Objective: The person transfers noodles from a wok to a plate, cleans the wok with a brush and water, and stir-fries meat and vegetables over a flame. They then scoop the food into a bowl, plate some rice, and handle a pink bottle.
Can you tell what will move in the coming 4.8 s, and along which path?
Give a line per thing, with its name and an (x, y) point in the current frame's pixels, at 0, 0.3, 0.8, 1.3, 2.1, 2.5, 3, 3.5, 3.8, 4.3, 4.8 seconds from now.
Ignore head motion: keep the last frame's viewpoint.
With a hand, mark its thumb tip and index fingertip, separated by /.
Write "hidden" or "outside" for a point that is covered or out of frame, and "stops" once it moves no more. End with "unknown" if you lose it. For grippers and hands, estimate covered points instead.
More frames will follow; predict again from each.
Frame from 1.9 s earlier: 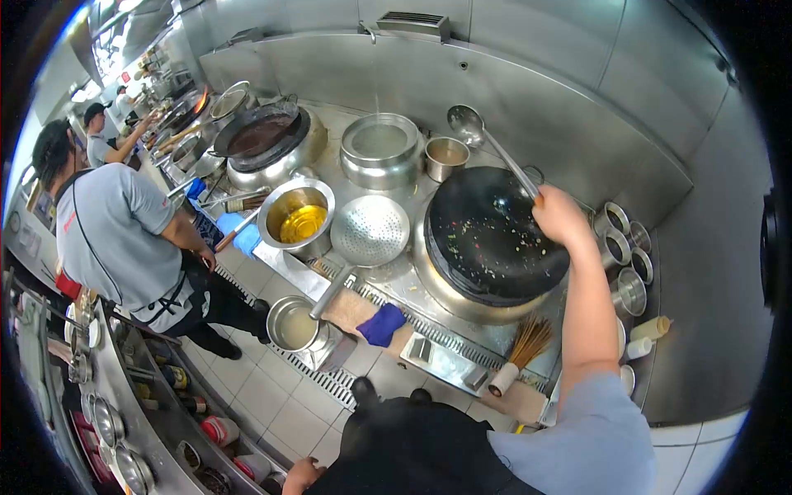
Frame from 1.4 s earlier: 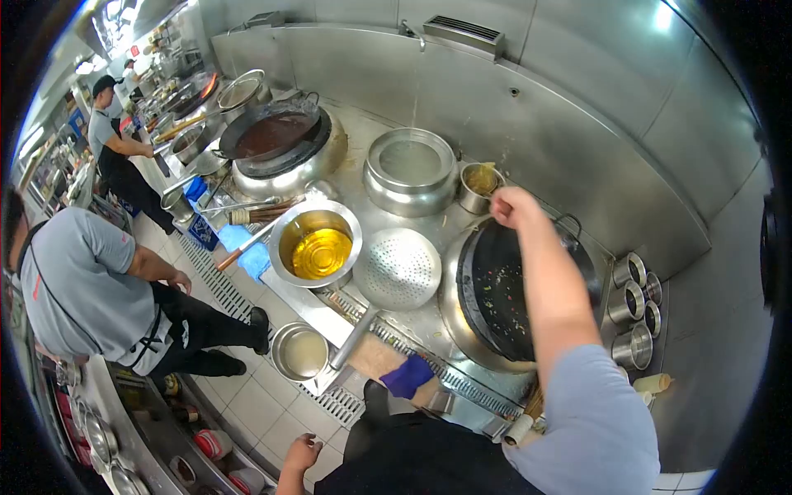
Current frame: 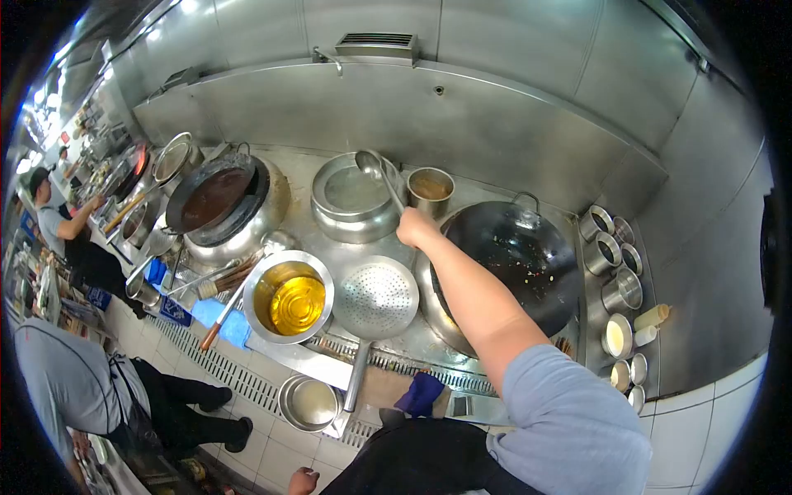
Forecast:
steel ladle with wooden handle: (386, 182) (383, 203) (492, 231) (571, 256) (379, 183) (375, 206) (501, 238) (594, 306) (620, 315) (588, 367) (589, 374)
bamboo wok brush: (564, 348) (564, 348) (564, 348) (564, 348) (564, 348) (564, 348) (564, 348) (564, 348) (564, 348) (564, 348) (572, 384)
left hand: (316, 471)/(309, 469) (328, 472)/(319, 471) (457, 437)/(456, 426) (479, 438)/(483, 427) (356, 480)/(349, 477) (357, 489)/(351, 486) (464, 418)/(462, 418) (485, 397)/(489, 396) (480, 409)/(485, 408) (387, 455)/(384, 456) (358, 446)/(357, 445)
right hand: (404, 229)/(407, 228) (402, 213)/(408, 214) (540, 253)/(524, 257) (604, 305)/(600, 295) (413, 220)/(414, 222) (400, 210)/(400, 213) (565, 265)/(540, 270) (620, 370)/(615, 353) (620, 398)/(624, 374) (575, 420)/(586, 398) (569, 392)/(577, 381)

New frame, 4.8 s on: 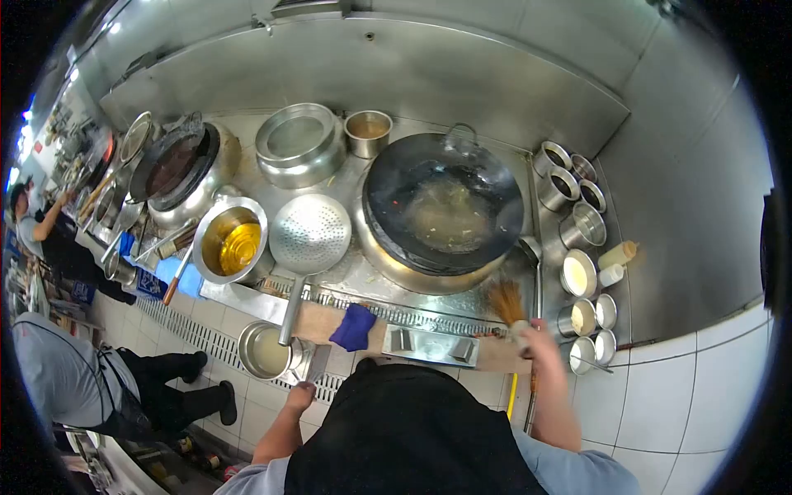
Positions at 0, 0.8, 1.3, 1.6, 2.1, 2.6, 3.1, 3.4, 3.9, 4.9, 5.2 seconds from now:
black wok: (445, 200) (445, 200) (445, 200) (445, 200) (445, 200) (441, 205) (443, 202) (443, 201) (456, 223) (406, 147) (432, 187)
bamboo wok brush: (512, 314) (438, 228) (463, 167) (463, 213) (465, 242) (491, 145) (492, 138) (492, 149) (568, 281) (537, 302) (518, 314)
left hand: (312, 391)/(313, 391) (313, 431)/(312, 432) (322, 411)/(320, 410) (326, 420)/(326, 420) (374, 347)/(371, 340) (454, 284)/(452, 271) (459, 278)/(445, 278) (457, 274)/(443, 276) (468, 307)/(449, 309) (404, 140)/(391, 151) (468, 243)/(444, 250)
right hand: (518, 329)/(529, 317) (459, 234)/(464, 230) (472, 198)/(474, 200) (470, 218)/(471, 214) (487, 259)/(485, 253) (501, 171)/(498, 153) (506, 157)/(506, 157) (507, 178)/(504, 156) (589, 324)/(584, 285) (528, 357)/(541, 329) (519, 344)/(530, 318)

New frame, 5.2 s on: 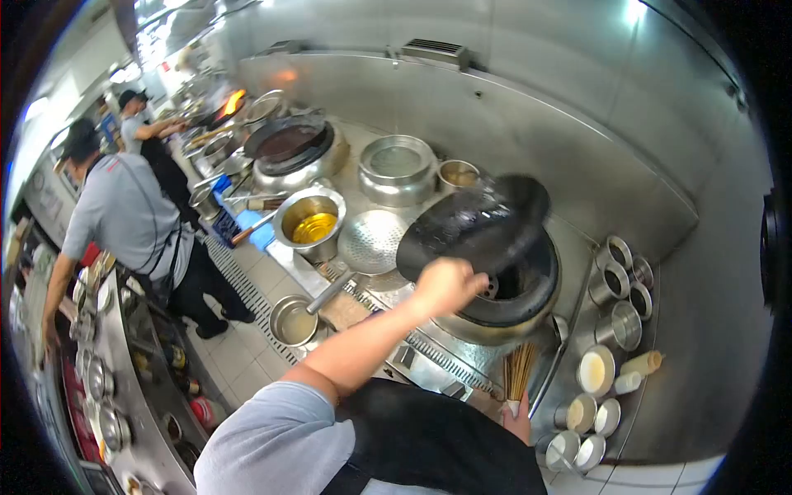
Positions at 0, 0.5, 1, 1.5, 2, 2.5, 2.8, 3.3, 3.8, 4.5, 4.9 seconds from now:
black wok: (474, 229) (503, 259) (450, 277) (450, 277) (450, 277) (450, 277) (450, 277) (503, 258) (490, 250) (458, 198) (461, 198)
green long-neck lighter: hidden hidden hidden hidden hidden (225, 398) (431, 367) (572, 387) (602, 329) (496, 280) (511, 271)
left hand: (483, 280)/(463, 281) (485, 329)/(485, 309) (367, 406)/(365, 389) unknown
right hand: (507, 408)/(528, 390) (493, 412)/(513, 384) (430, 389)/(431, 358) (283, 420)/(277, 393) (253, 434)/(253, 410) (255, 418)/(253, 410) (420, 370)/(413, 372) (564, 392)/(567, 389) (594, 352)/(601, 342) (507, 280)/(509, 282) (524, 274)/(526, 278)

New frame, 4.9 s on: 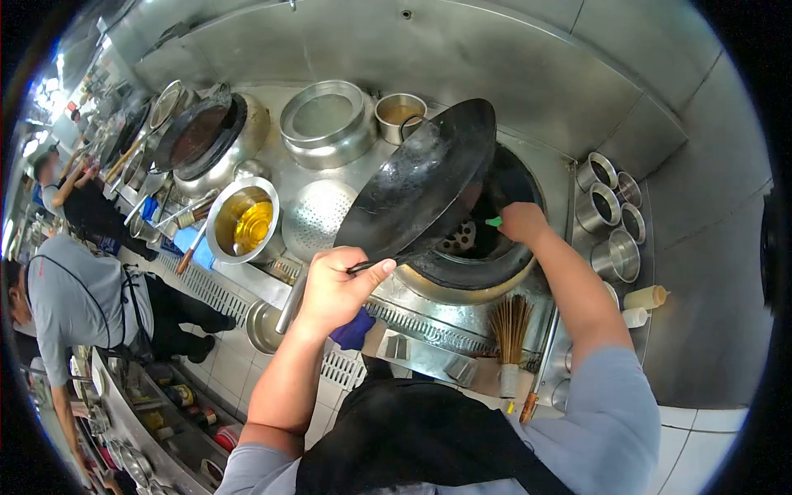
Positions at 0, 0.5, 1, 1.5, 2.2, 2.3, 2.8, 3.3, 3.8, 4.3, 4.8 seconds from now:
steel ladle with wooden handle: (543, 355) (543, 355) (543, 355) (543, 355) hidden hidden hidden hidden (545, 362) (572, 332) (503, 190)
black wok: (421, 186) (426, 180) (434, 212) (475, 204) (471, 198) stops
green long-neck lighter: (491, 222) (522, 260) (557, 310) (515, 386) (328, 356) (268, 405) hidden hidden hidden hidden hidden
left hand: (387, 263)/(358, 280) (390, 257)/(359, 278) (439, 307)/(414, 310) (470, 296)/(457, 292) (357, 391)/(355, 375) (294, 432)/(290, 417) unknown
right hand: (508, 223)/(511, 227) (484, 227)/(484, 227) (566, 331)/(575, 306) (529, 402)/(526, 389) (365, 411)/(351, 378) (355, 426)/(333, 404) (312, 440)/(301, 430) (422, 413)/(428, 403) (519, 402)/(540, 388) (538, 412)/(541, 408) (519, 331)/(525, 319)

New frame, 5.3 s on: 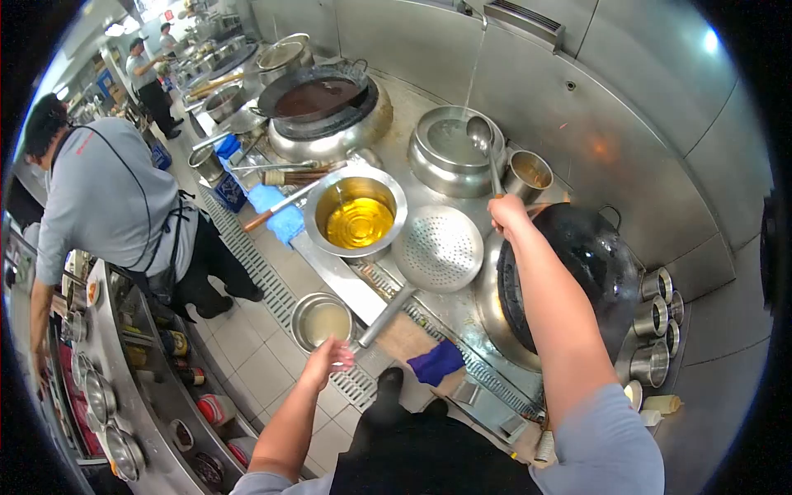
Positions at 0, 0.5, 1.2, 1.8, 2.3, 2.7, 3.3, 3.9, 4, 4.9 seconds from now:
steel ladle with wooden handle: (491, 163) (484, 174) (529, 258) (522, 164) (483, 147) (511, 117) (481, 170) (592, 251) (607, 286) (521, 156)
perforated steel skimmer: (437, 250) (438, 259) (455, 220) (436, 266) (443, 264) stops
left hand: (334, 337)/(349, 345) (417, 333)/(417, 339) (411, 313)/(402, 300) (401, 346)/(397, 341) (369, 372)/(361, 359) (330, 376)/(327, 371) (341, 393)/(338, 385) (373, 416)/(370, 407) (378, 416)/(375, 408) (340, 412)/(336, 407)
right hand: (490, 204)/(491, 208) (501, 193)/(497, 198) (536, 346)/(541, 349) (519, 223)/(518, 226) (500, 148)/(503, 154) (500, 138)/(490, 138) (506, 174)/(500, 179) (629, 298)/(606, 292) (638, 335)/(618, 329) (524, 197)/(526, 204)

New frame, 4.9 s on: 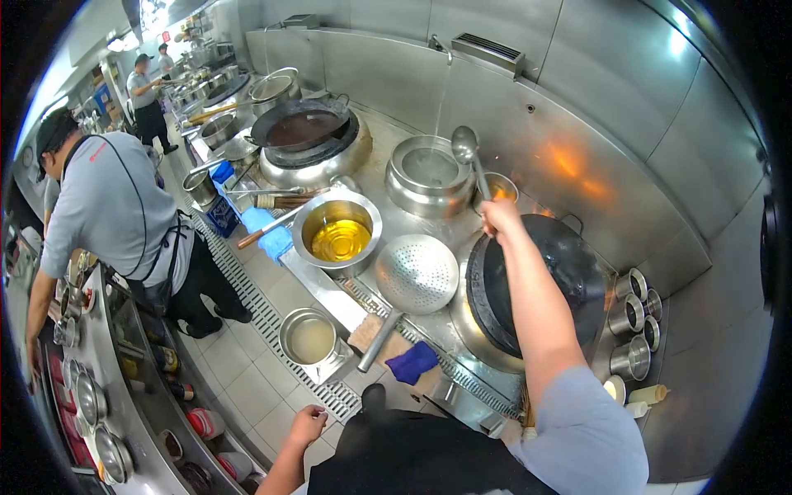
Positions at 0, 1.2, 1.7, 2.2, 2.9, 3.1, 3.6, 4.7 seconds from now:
steel ladle with wooden handle: (478, 173) (580, 282) (635, 303) (579, 411) (565, 425) stops
black wok: (552, 282) (552, 282) (548, 290) (546, 299) (543, 296) (539, 292) (545, 284) (547, 288)
bamboo wok brush: (528, 421) (528, 421) (528, 421) (528, 421) (594, 398) (599, 337) (506, 273) (560, 252)
left hand: (326, 414)/(322, 410) (369, 334)/(364, 325) (524, 358)/(516, 349) (528, 360)/(514, 354) (529, 361)/(517, 355) (518, 370)/(522, 354) (504, 373)/(518, 345) (503, 376)/(525, 349)
right hand: (481, 208)/(484, 214) (583, 319)/(573, 318) (607, 366)/(609, 363) (537, 461)/(554, 450) (581, 431)/(596, 414) (598, 386)/(611, 360) (523, 289)/(525, 279) (558, 281)/(559, 282)

